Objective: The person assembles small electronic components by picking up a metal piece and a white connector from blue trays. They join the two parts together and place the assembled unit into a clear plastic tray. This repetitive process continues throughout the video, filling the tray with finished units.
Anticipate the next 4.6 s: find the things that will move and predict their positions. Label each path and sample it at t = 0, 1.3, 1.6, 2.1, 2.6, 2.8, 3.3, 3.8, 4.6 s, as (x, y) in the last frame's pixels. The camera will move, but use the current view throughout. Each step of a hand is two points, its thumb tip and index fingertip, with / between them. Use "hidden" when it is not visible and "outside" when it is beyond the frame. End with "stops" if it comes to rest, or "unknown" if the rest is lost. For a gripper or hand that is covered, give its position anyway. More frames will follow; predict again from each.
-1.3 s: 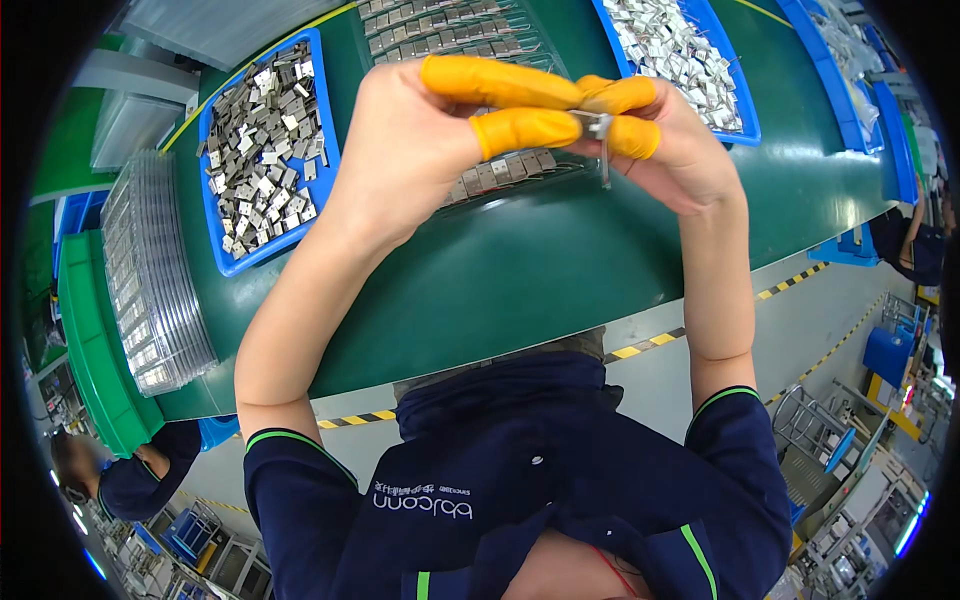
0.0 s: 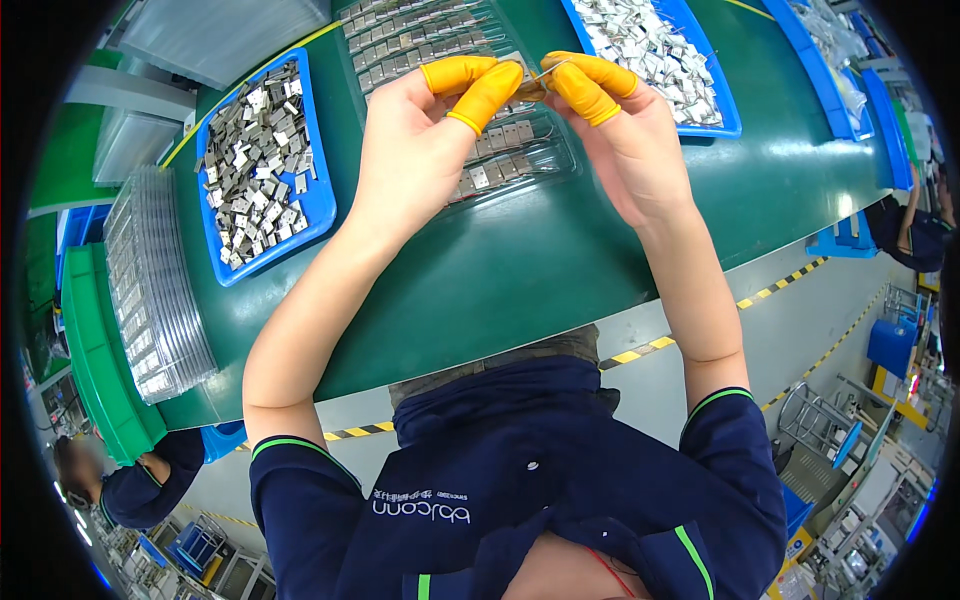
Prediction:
small metal connector unit: (542, 75) (527, 89) (563, 146) (541, 160) (538, 159) hidden hidden hidden (553, 159)
small flat metal piece: (526, 91) (505, 92) hidden hidden hidden hidden hidden hidden hidden
left hand: (508, 84)/(508, 74) (499, 97)/(497, 74) (503, 246)/(515, 165) (510, 248)/(522, 177) (527, 262)/(527, 175) (527, 263)/(530, 175) (540, 266)/(542, 172) (538, 267)/(545, 177) (474, 282)/(423, 195)
right hand: (567, 88)/(550, 60) (555, 96)/(557, 73) (591, 148)/(592, 130) (573, 171)/(573, 158) (582, 170)/(569, 152) (601, 162)/(592, 140) (591, 178)/(581, 158) (613, 143)/(606, 122) (589, 173)/(584, 132)

